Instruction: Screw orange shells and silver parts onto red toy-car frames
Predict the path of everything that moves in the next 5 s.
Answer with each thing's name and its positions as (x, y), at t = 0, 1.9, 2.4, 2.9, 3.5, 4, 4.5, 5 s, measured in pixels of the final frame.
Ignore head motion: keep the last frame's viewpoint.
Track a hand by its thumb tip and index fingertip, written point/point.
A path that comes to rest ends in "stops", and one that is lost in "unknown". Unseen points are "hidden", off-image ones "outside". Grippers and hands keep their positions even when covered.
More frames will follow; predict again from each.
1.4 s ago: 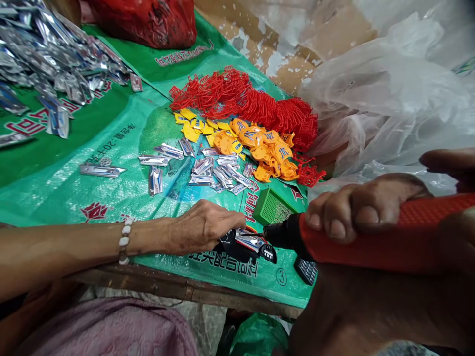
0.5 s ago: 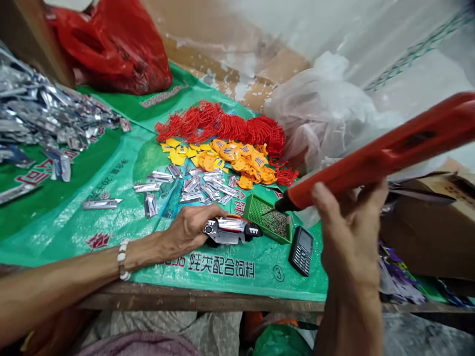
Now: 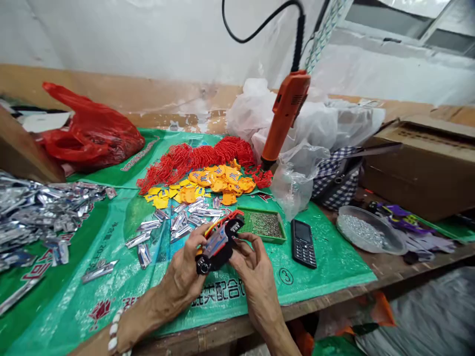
green screw tray: (260, 224) (260, 224) (260, 224) (258, 224) (248, 225) (255, 225) (258, 231) (260, 226)
black toy-car chassis: hidden hidden (218, 283) (231, 271) stops

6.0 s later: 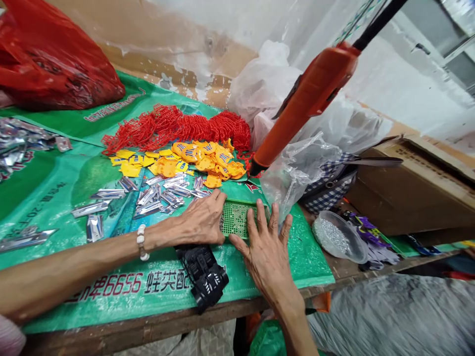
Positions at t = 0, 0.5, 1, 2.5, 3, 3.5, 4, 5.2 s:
green screw tray: (241, 220) (244, 222) (244, 223) (246, 223) (247, 223) (248, 224) (249, 223) (251, 244)
left hand: (218, 231)/(225, 211) (217, 229)/(224, 213) (217, 230)/(226, 212) (225, 230)/(227, 216) (223, 231)/(228, 217) (220, 229)/(229, 215) (221, 229)/(231, 212) (219, 234)/(245, 211)
right hand: (230, 235)/(244, 206) (240, 237)/(251, 210) (239, 242)/(249, 218) (229, 234)/(243, 212) (231, 235)/(242, 211) (229, 246)/(234, 221) (235, 250)/(235, 229) (268, 230)/(268, 218)

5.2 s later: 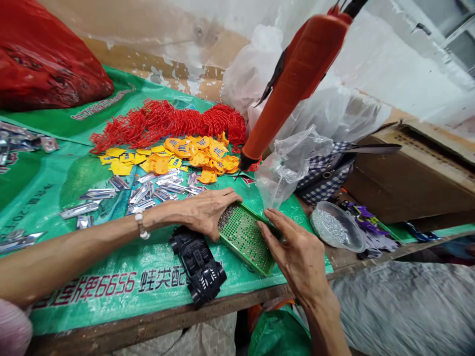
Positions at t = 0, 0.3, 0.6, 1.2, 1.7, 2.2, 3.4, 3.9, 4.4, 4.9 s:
green screw tray: (246, 238) (246, 247) (245, 231) (238, 217) (234, 211) (239, 209) (239, 212) (235, 213) (226, 209) (226, 209)
black toy-car chassis: (197, 265) (197, 265) (197, 265) (193, 261) (176, 259) (178, 256) (178, 256) (177, 257) (167, 258) (125, 239)
left hand: (214, 230)/(239, 206) (212, 233)/(248, 212) (218, 215)/(241, 189) (186, 265)/(202, 247) (174, 266)/(182, 246) (171, 261)/(181, 247) (170, 262)/(181, 247) (171, 263)/(183, 242) (179, 270)/(184, 241) (140, 257)/(156, 215)
right hand: (263, 223)/(263, 212) (252, 223)/(259, 236) (257, 220)/(269, 238) (252, 214)/(250, 235) (219, 226)/(217, 219) (222, 224)/(219, 214) (225, 218)/(223, 209) (233, 213)/(234, 204) (186, 268)/(191, 229) (170, 242)/(172, 212)

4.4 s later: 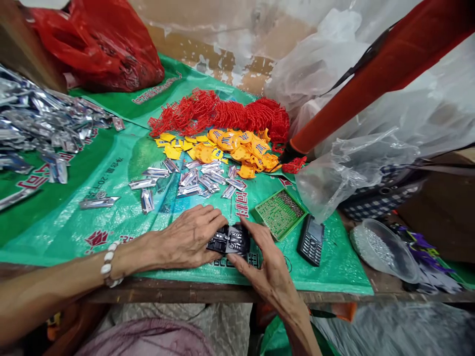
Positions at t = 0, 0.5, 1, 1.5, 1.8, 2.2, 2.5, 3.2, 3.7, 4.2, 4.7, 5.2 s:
black toy-car chassis: (226, 240) (202, 220) (205, 220) (218, 219) (224, 219) (209, 228) (202, 196) (198, 198) (202, 204) (215, 219) (224, 230) (222, 229)
red toy-car frame: hidden hidden hidden hidden (177, 117) (174, 121) (231, 168) (230, 208) (204, 204) (208, 223) (225, 229) (223, 229)
left hand: (220, 252)/(226, 228) (191, 233)/(208, 199) (196, 229)/(204, 211) (216, 224)/(209, 221) (217, 221)/(209, 219) (200, 237)/(205, 210) (198, 213)/(194, 191) (208, 188)/(206, 177) (214, 219)/(207, 186) (208, 246)/(217, 199) (220, 250)/(232, 208) (216, 237)/(227, 219)
right hand: (231, 253)/(239, 219) (219, 227)/(222, 200) (181, 143)/(185, 135) (150, 142)/(149, 130) (160, 142)/(163, 132) (159, 133)/(174, 137) (223, 174)/(232, 177) (240, 216)/(243, 202) (209, 213)/(207, 213) (249, 223)/(252, 198) (246, 220)/(240, 224) (240, 232)/(241, 223)

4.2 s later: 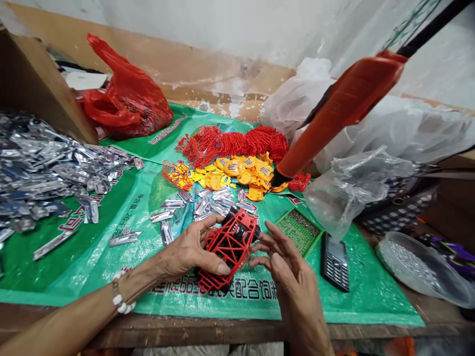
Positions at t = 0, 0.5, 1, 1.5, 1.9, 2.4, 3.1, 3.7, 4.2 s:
black toy-car chassis: (232, 247) (242, 257) (239, 257) (240, 264) (239, 264) (237, 262) (222, 269) (237, 277) (234, 276)
red toy-car frame: (226, 252) (242, 257) (240, 257) (240, 263) (239, 263) (236, 261) (221, 267) (235, 275) (233, 273)
orange toy-car shell: hidden (255, 194) (255, 194) (255, 194) (255, 199) (275, 276) (269, 283) (287, 283) (249, 273)
left hand: (230, 276)/(232, 227) (240, 279)/(247, 234) (234, 266)/(242, 245) (236, 277)/(243, 253) (234, 277)/(241, 252) (235, 274)/(241, 250) (228, 259)/(234, 219) (232, 299)/(231, 261) (242, 301)/(249, 241)
right hand: (266, 249)/(264, 222) (262, 245)/(256, 249) (258, 259)/(257, 248) (266, 215)/(251, 204) (257, 210)/(252, 213) (284, 267)/(280, 273) (264, 289)/(264, 275) (282, 296)/(282, 272) (248, 297)/(247, 257)

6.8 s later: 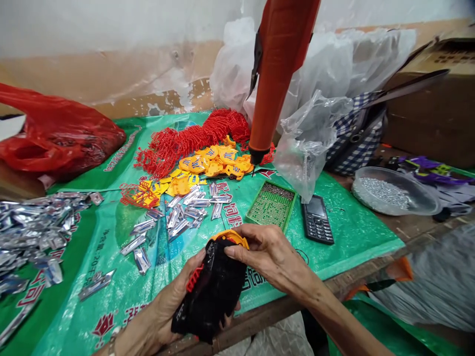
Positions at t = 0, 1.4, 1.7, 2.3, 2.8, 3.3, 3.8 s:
black toy-car chassis: (211, 292) (216, 310) (211, 306) (208, 308) (196, 270) (209, 268) (214, 270)
red toy-car frame: (195, 276) (196, 300) (192, 299) (188, 301) (193, 267) (208, 262) (214, 262)
orange toy-car shell: (229, 239) (233, 270) (228, 267) (227, 278) (219, 257) (225, 265) (228, 265)
left hand: (206, 248)/(234, 280) (218, 279)/(226, 289) (214, 273)/(221, 281) (209, 281)/(215, 287) (207, 277)/(215, 250) (213, 278)/(220, 259) (224, 283)/(223, 265)
right hand: (225, 248)/(242, 258) (241, 282)/(240, 288) (239, 278)/(228, 274) (240, 283)/(234, 298) (246, 263)/(232, 238) (235, 268)/(236, 261) (244, 268)/(237, 265)

